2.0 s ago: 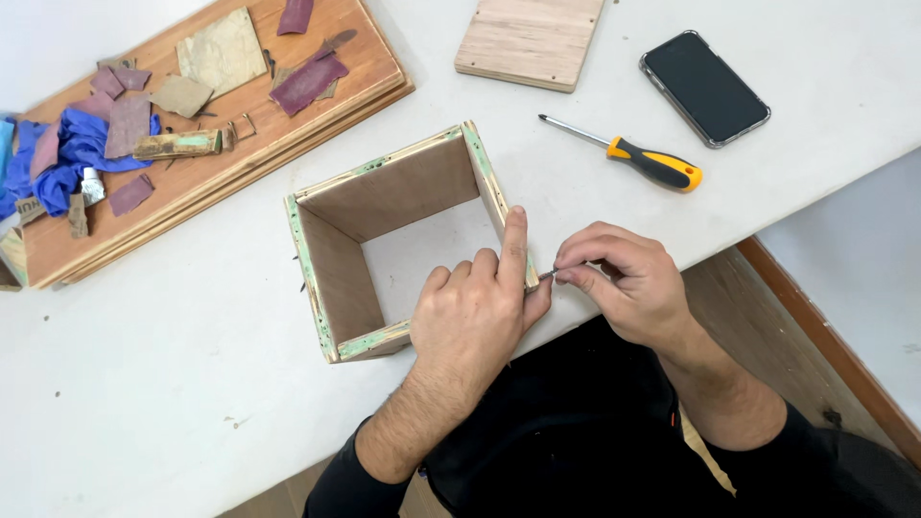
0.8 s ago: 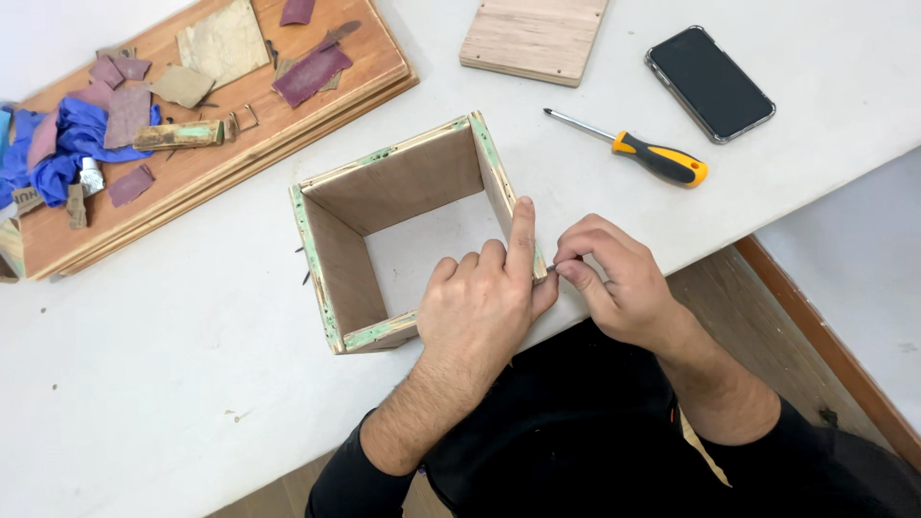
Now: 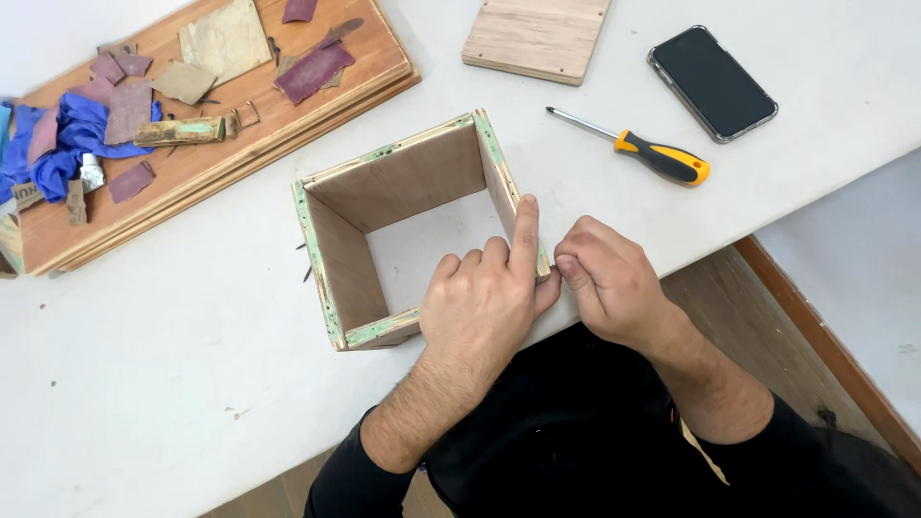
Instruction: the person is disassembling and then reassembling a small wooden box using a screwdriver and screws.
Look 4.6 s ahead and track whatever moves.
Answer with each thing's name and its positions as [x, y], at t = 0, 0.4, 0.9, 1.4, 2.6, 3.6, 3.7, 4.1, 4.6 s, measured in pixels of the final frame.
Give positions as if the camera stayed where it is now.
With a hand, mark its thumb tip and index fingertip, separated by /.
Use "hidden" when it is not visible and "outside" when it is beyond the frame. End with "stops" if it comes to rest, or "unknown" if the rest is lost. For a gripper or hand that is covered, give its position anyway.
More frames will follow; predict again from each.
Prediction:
yellow and black screwdriver: [638, 147] [638, 147] [638, 147] [638, 147] [638, 147] [746, 171] [732, 207] [710, 224] [696, 220]
right hand: [565, 255]/[560, 266] [565, 260]/[557, 264] [562, 259]/[556, 265] [557, 263]/[554, 254] [566, 270]/[562, 278] [797, 196]/[838, 167] [809, 212]/[827, 184] [783, 201]/[801, 181] [768, 190]/[781, 172]

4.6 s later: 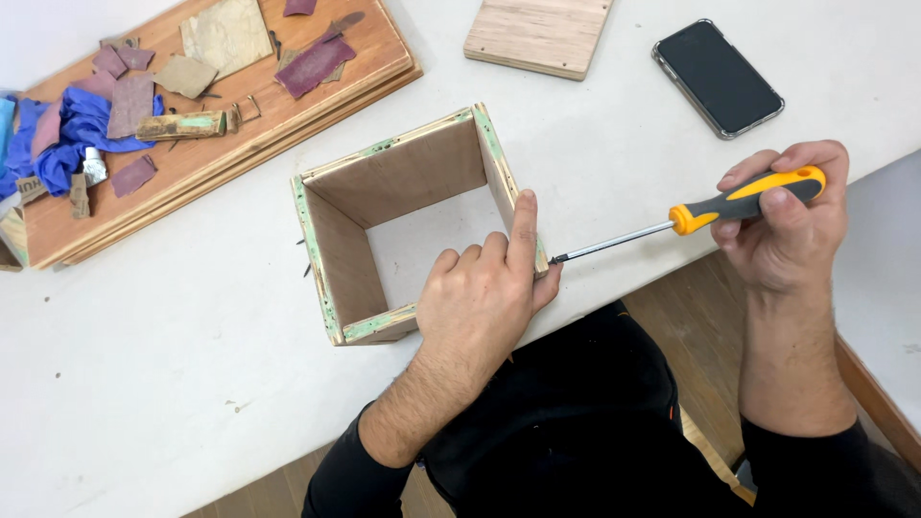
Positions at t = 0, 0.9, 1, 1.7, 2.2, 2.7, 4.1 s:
right hand: [772, 186]/[786, 168] [840, 174]/[767, 184] [854, 199]/[764, 192] [815, 177]/[750, 173] [789, 190]/[781, 138] [792, 184]/[792, 150] [762, 190]/[757, 176]

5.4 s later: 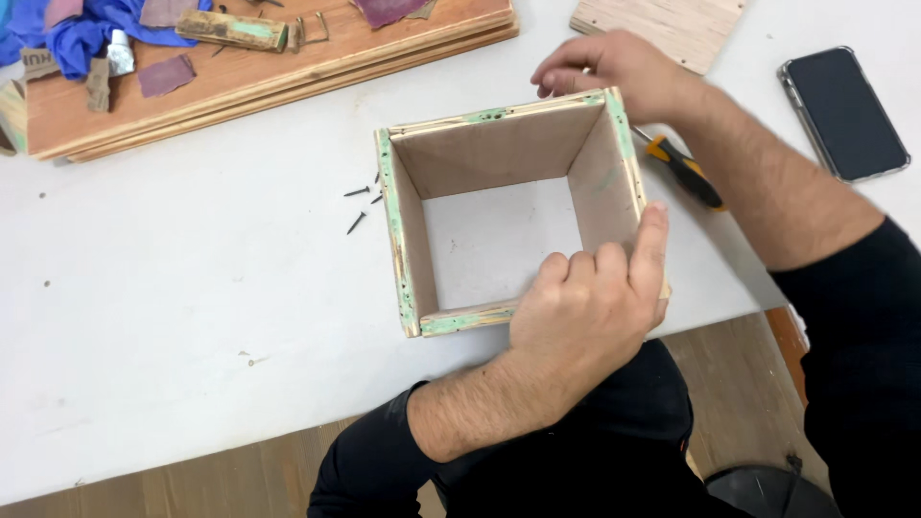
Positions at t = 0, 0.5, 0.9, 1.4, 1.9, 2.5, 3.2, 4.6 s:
black screw: hidden hidden hidden hidden hidden hidden [669, 261] [675, 295]
black screw: hidden hidden hidden hidden hidden [624, 209] [656, 214] [656, 214]
left hand: [649, 271]/[653, 204] [613, 251]/[632, 204] [637, 244]/[617, 272] [609, 247]/[626, 184] [628, 254]/[638, 212] [665, 280]/[654, 214] [689, 292]/[665, 210] [701, 301]/[685, 217]
right hand: [544, 79]/[536, 85] [326, 184]/[319, 158] [376, 222]/[329, 201] [365, 183]/[362, 188] [346, 116]/[337, 133] [637, 206]/[617, 198] [683, 266]/[680, 256] [717, 287]/[702, 292]

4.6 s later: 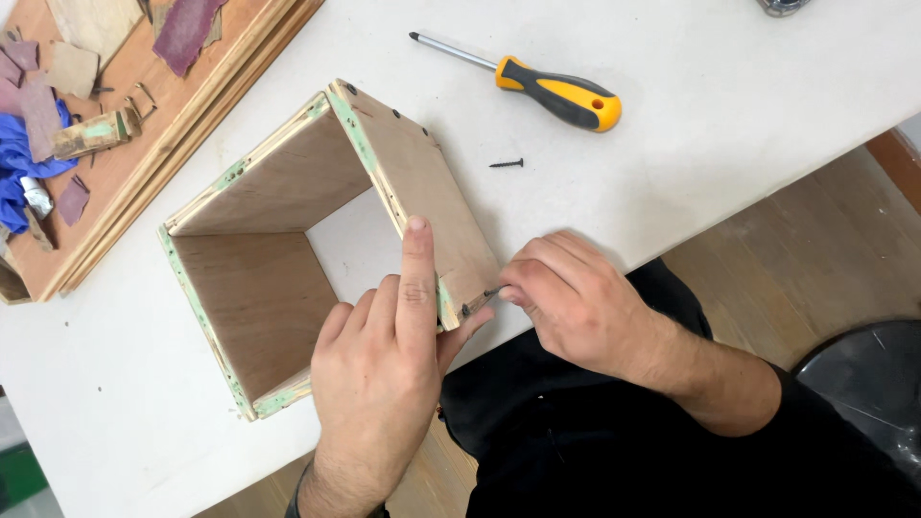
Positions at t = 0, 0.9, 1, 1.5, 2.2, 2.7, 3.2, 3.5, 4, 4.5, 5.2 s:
small wooden box: [328, 250] [328, 250] [328, 250] [328, 250] [328, 250] [328, 250] [316, 248] [312, 244] [296, 304] [277, 223] [256, 225]
black screw: [492, 291] [476, 304] [475, 304] [477, 309] [347, 194] stops
left hand: [496, 304]/[414, 227] [497, 309]/[412, 227] [493, 308]/[413, 226] [495, 311]/[412, 227] [490, 314]/[410, 231] [487, 321]/[408, 233] [487, 325]/[422, 234] [450, 368]/[395, 246] [284, 287]/[297, 131] [286, 316]/[270, 222] [349, 295]/[347, 256]
right hand: [504, 286]/[508, 285] [494, 288]/[510, 293] [493, 284]/[522, 300] [509, 282]/[503, 282] [587, 131]/[592, 87] [484, 315]/[504, 292] [492, 285]/[504, 280] [461, 335]/[473, 291] [415, 396]/[397, 382] [378, 325]/[359, 241] [403, 284]/[408, 226]

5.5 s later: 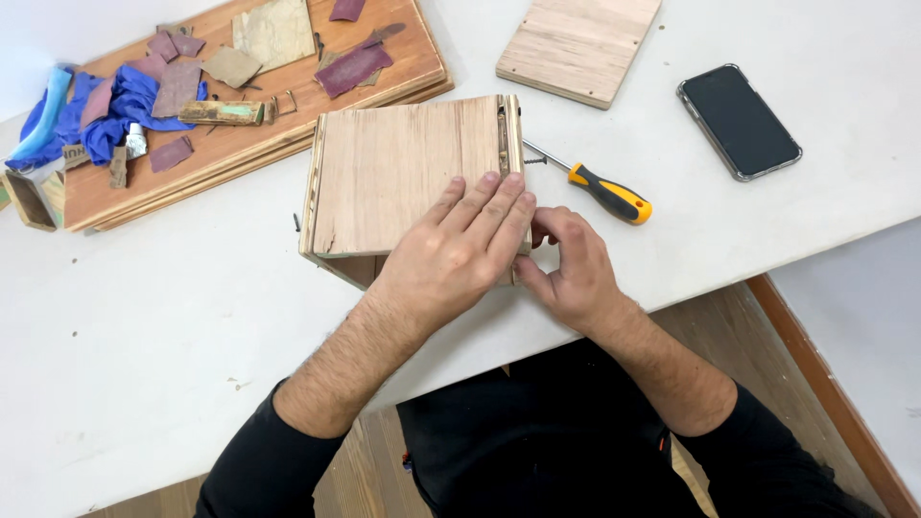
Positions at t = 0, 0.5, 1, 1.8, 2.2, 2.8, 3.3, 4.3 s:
small wooden box: [414, 190] [419, 190] [422, 194] [405, 204] stops
yellow and black screwdriver: [587, 180] [587, 180] [587, 180] [587, 180] [587, 180] [587, 180] [598, 173] [679, 154]
left hand: [514, 228]/[531, 196] [516, 227]/[533, 198] [520, 229]/[535, 202] [536, 245]/[491, 220] [518, 244]/[490, 220] [512, 237]/[480, 210] [514, 233]/[480, 205] [513, 235]/[512, 218]
right hand: [511, 253]/[534, 215] [597, 221]/[623, 200] [505, 271]/[535, 249] [511, 262]/[524, 276] [516, 265]/[519, 270] [521, 282]/[540, 260] [637, 206]/[645, 174] [756, 154]/[752, 151]

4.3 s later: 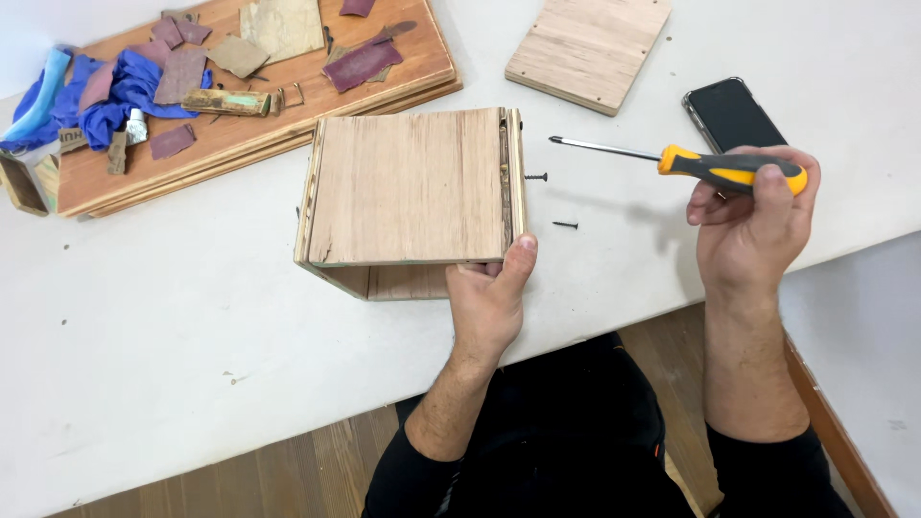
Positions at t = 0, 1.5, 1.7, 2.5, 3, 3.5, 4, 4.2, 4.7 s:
left hand: [529, 236]/[526, 220] [528, 237]/[513, 206] [528, 236]/[516, 209] [526, 234]/[506, 199] [527, 235]/[509, 200] [525, 235]/[508, 199] [525, 234]/[510, 201] [525, 235]/[513, 204] [523, 237]/[503, 200]
right hand: [771, 165]/[766, 162] [776, 166]/[769, 162] [782, 165]/[775, 157] [791, 132]/[744, 145] [829, 137]/[742, 127] [755, 164]/[770, 134] [782, 147]/[761, 139] [795, 145]/[753, 166] [782, 124]/[759, 170]

